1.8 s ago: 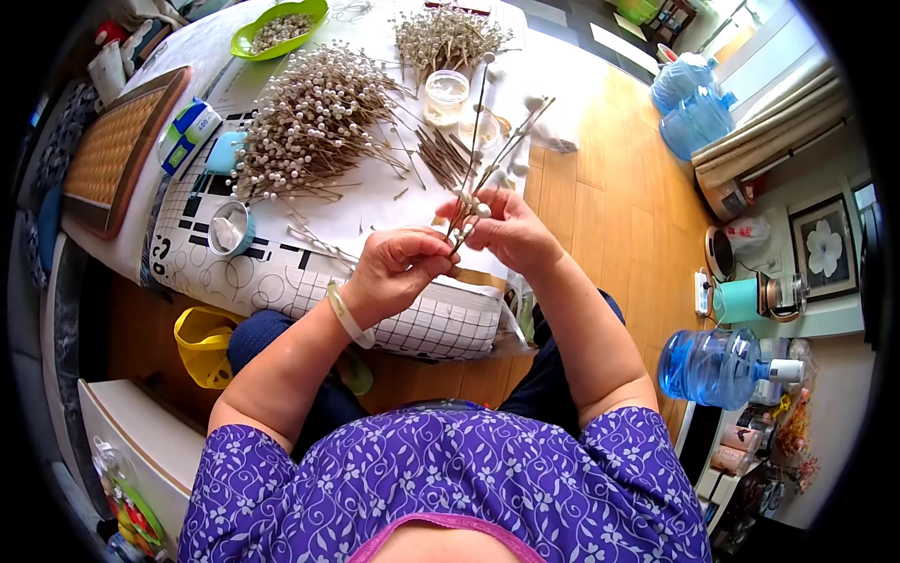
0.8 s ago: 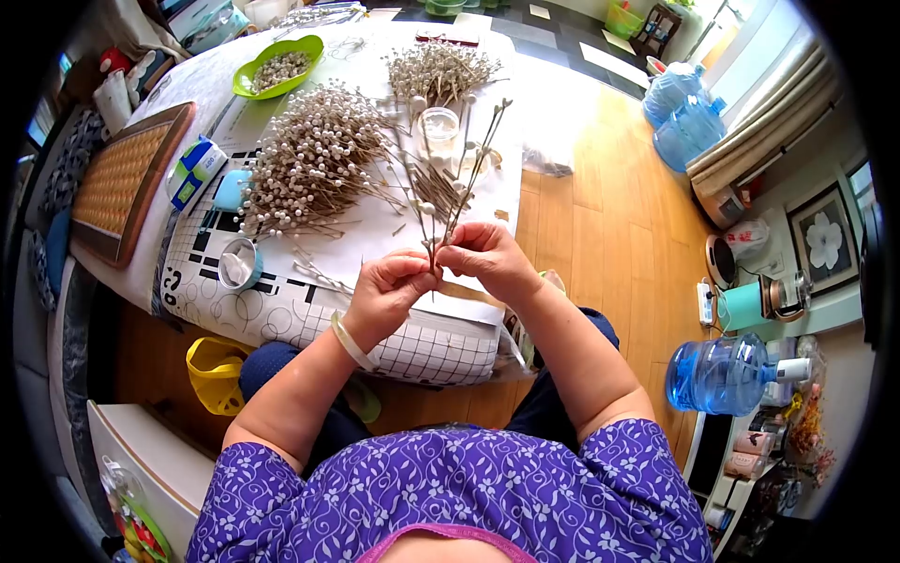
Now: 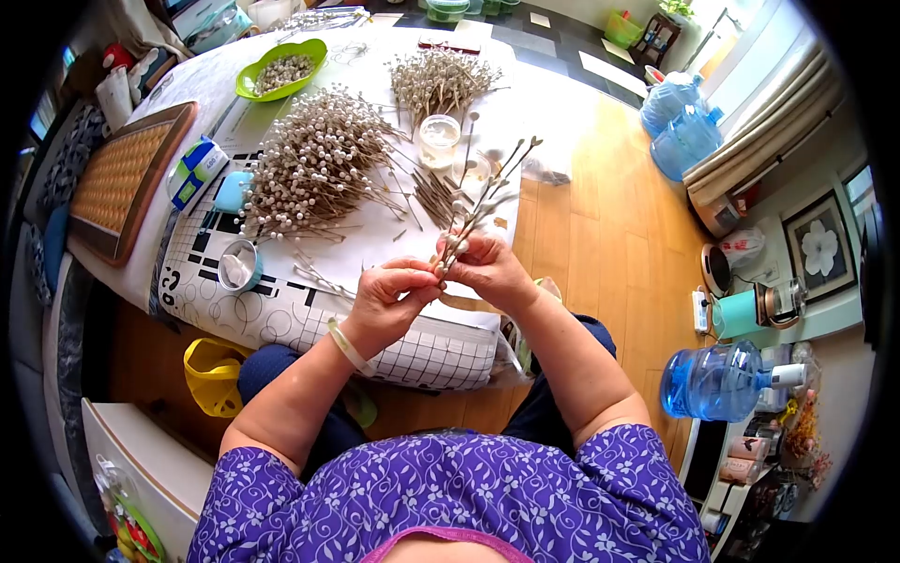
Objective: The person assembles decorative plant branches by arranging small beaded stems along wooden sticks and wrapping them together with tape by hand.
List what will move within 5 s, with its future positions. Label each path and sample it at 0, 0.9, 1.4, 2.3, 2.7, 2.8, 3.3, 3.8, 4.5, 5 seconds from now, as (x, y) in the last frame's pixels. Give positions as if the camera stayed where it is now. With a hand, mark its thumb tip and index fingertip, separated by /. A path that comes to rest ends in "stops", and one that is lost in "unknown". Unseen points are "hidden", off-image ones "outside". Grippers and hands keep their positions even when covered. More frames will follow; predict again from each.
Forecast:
branch of white-beaded stems: (475, 211) (491, 247) (491, 245) (430, 221) (436, 217) (436, 219) (435, 220) (447, 215) (441, 217) (438, 215)
tan tape strip: (468, 303) (475, 307) (472, 304) (461, 300) (460, 301) (454, 303) (446, 298) (442, 295) (439, 293) (445, 298)
small white-beaded sprig: hidden hidden hidden (482, 213) (497, 207) (503, 206) (466, 207) (473, 208) hidden hidden
left hand: (436, 292)/(441, 285) (443, 295)/(447, 291) (438, 290)/(442, 286) (427, 283)/(436, 285) (424, 275)/(431, 275) (421, 270)/(426, 268) (416, 268)/(424, 269) (421, 274)/(425, 270) (414, 272)/(420, 267) (413, 274)/(418, 266)
right hand: (444, 271)/(443, 269) (497, 214)/(485, 220) (478, 226)/(469, 220) (454, 263)/(450, 254) (469, 239)/(467, 236) (472, 239)/(470, 236) (427, 260)/(427, 259) (427, 259)/(428, 257) (427, 251)/(426, 253) (422, 252)/(423, 255)

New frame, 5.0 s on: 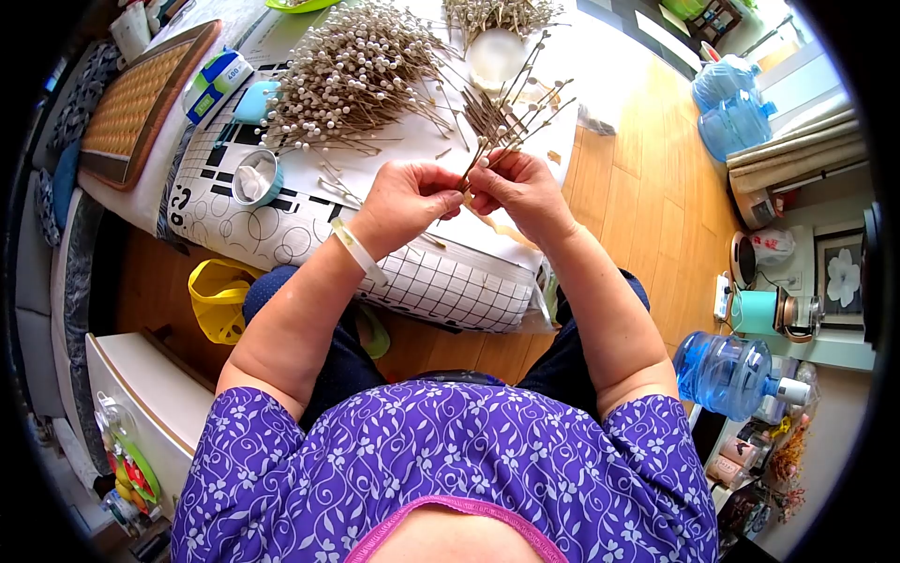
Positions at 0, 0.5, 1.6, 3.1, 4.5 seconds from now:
branch of white-beaded stems: (498, 132) (501, 128) (495, 125) (439, 74) (441, 78)
tan tape strip: (494, 227) (486, 222) (493, 217) (454, 193) (459, 198)
left hand: (461, 195)/(467, 187) (459, 193)/(463, 189) (452, 183)/(457, 183) (401, 150)/(405, 147) (407, 149)/(414, 149)
right hand: (474, 171)/(475, 175) (469, 174)/(470, 173) (469, 180)/(459, 167) (524, 118)/(527, 118) (509, 120)/(518, 121)

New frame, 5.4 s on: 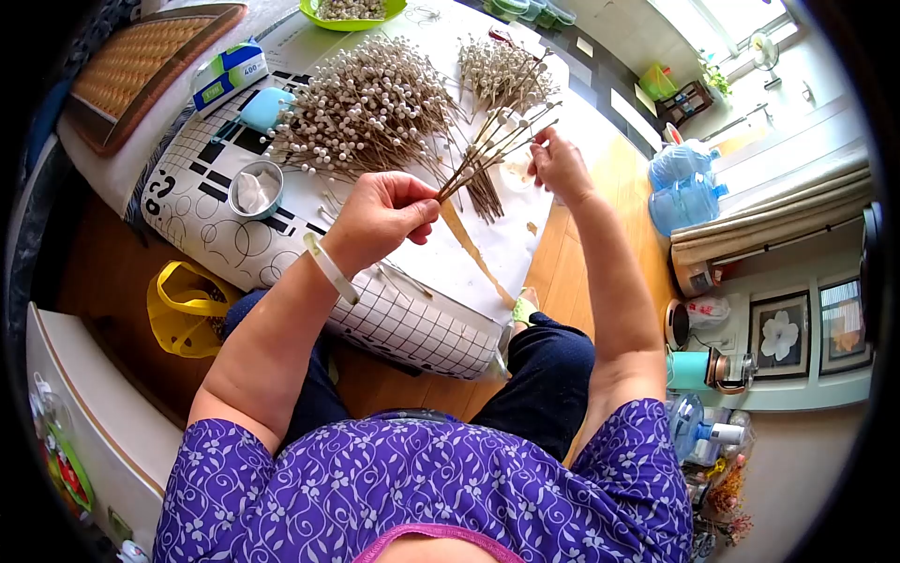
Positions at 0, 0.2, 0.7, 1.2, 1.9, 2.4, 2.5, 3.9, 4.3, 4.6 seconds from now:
branch of white-beaded stems: (484, 148) (478, 143) (466, 135) (466, 137) (466, 140) (467, 141) (468, 141) (476, 148) (476, 148) (481, 153)
thin glue applicator stick: (539, 134) hidden hidden hidden (472, 196) (453, 195) (455, 193) (465, 198) (533, 176) (514, 166)
left hand: (439, 204)/(441, 204) (436, 199)/(437, 199) (428, 190)/(430, 189) unknown
right hand: (533, 147)/(533, 150) (542, 128)/(536, 127) (504, 130)/(501, 120) (515, 123)/(509, 120) (503, 206)/(494, 198) (489, 206)/(479, 199) (492, 207)/(481, 200) (499, 216)/(490, 206) (546, 188)/(543, 186) (518, 175)/(526, 174)

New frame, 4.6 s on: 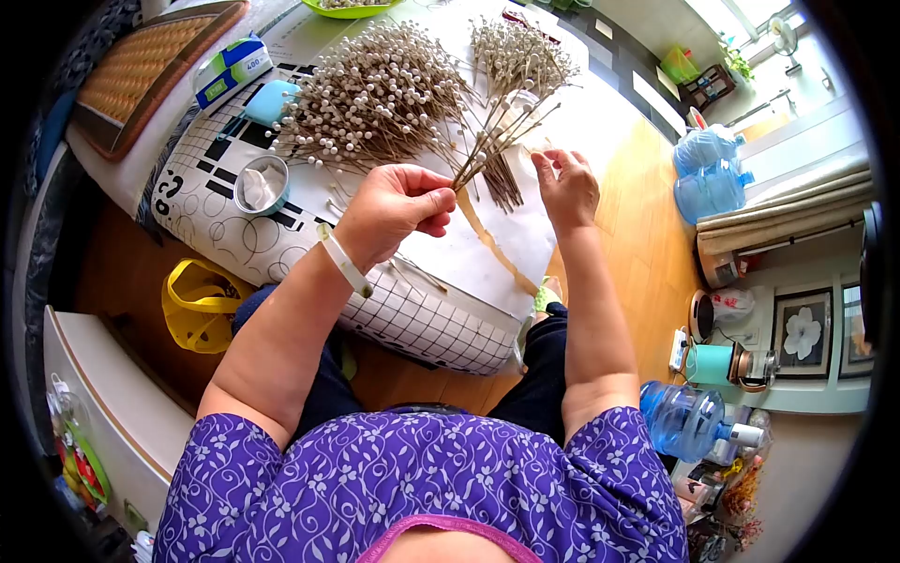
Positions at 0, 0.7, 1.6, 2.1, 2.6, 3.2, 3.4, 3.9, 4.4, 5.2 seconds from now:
branch of white-beaded stems: (492, 139) (530, 158) (537, 162) (547, 171) (550, 171) (546, 172) (545, 173) (544, 170) (522, 155) (537, 154)
tan tape strip: (489, 243) (500, 258) (503, 260) (497, 258) (499, 251) (491, 234) stops
left hand: (450, 191)/(453, 190) (472, 220)/(476, 215) (468, 216)/(472, 216) (468, 219)/(473, 213) (467, 219)/(471, 211) (456, 209)/(464, 200) (452, 203)/(458, 198) (439, 196)/(448, 194) (451, 188)/(446, 191) (464, 206)/(466, 205)
right hand: (536, 161)/(544, 160) (517, 177)/(510, 184) (495, 186)/(498, 181) (505, 184)/(512, 177) (507, 179)/(515, 174) (503, 176)/(509, 172) (502, 174)/(505, 167) (498, 179)/(497, 165) (470, 193)/(465, 191) (483, 185)/(479, 194)

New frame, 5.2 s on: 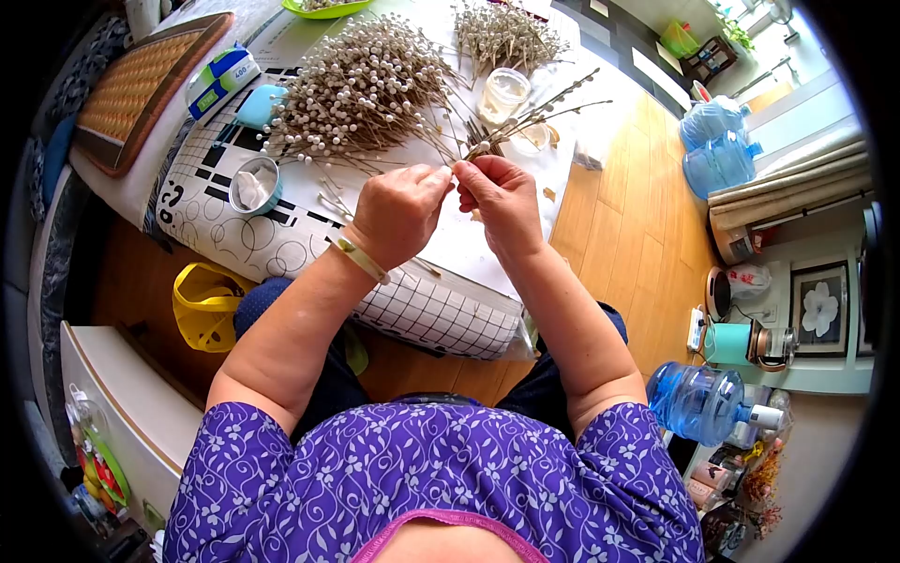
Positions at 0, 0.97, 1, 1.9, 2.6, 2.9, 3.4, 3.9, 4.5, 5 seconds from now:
branch of white-beaded stems: (513, 127) (500, 125) (499, 126) (487, 126) (501, 130) (501, 132) (496, 134) (488, 128) (463, 133) (450, 131)
tan tape strip: (477, 215) (479, 217) (479, 218) hidden hidden (487, 227) (489, 224) (481, 215) (524, 258) hidden
left hand: (443, 186)/(444, 185) (446, 179)/(448, 189) (446, 179)/(448, 188) (450, 178)/(455, 197) (458, 187)/(456, 199) (455, 192)/(459, 203) (455, 188)/(458, 197) (461, 191)/(465, 203) (455, 185)/(462, 187) (453, 184)/(457, 183)
right hand: (461, 164)/(459, 174) (457, 175)/(452, 179) (457, 174)/(452, 180) (461, 175)/(458, 182) (463, 177)/(463, 188) (463, 180)/(461, 188) (470, 183)/(465, 187) (466, 180)/(465, 189) (461, 192)/(461, 197) (449, 205)/(453, 204)

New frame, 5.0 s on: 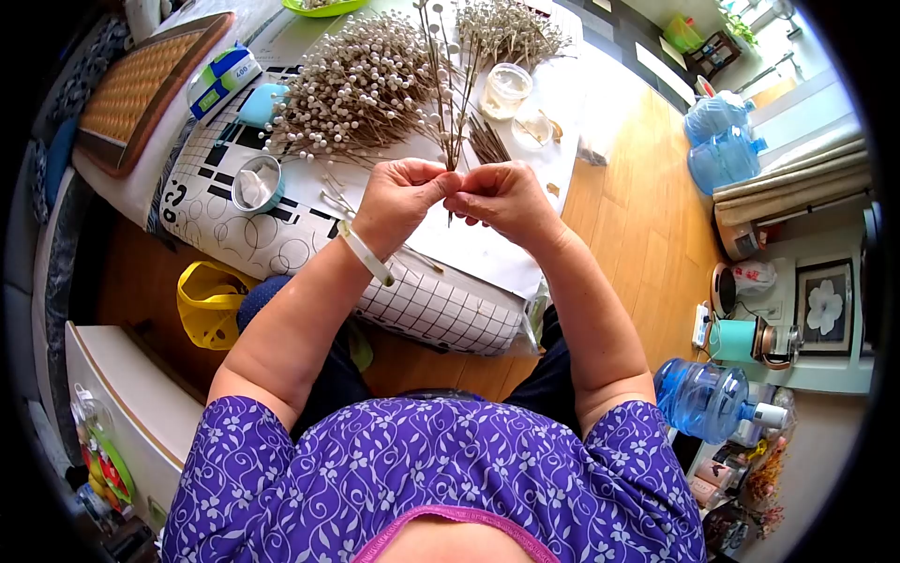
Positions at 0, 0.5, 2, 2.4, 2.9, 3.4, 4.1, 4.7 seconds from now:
branch of white-beaded stems: (450, 127) (453, 119) (503, 133) (496, 138) (502, 137) (501, 138) (500, 136) (494, 142)
left hand: (453, 181)/(458, 179) (457, 176)/(465, 172) (470, 208)/(473, 203) stops
right hand: (450, 201)/(454, 201) (456, 195)/(454, 196) (498, 144)/(487, 129) (511, 136)/(500, 124) (517, 127)/(518, 124) (508, 127)/(511, 132) (505, 131)/(507, 127) (510, 127)/(525, 120)

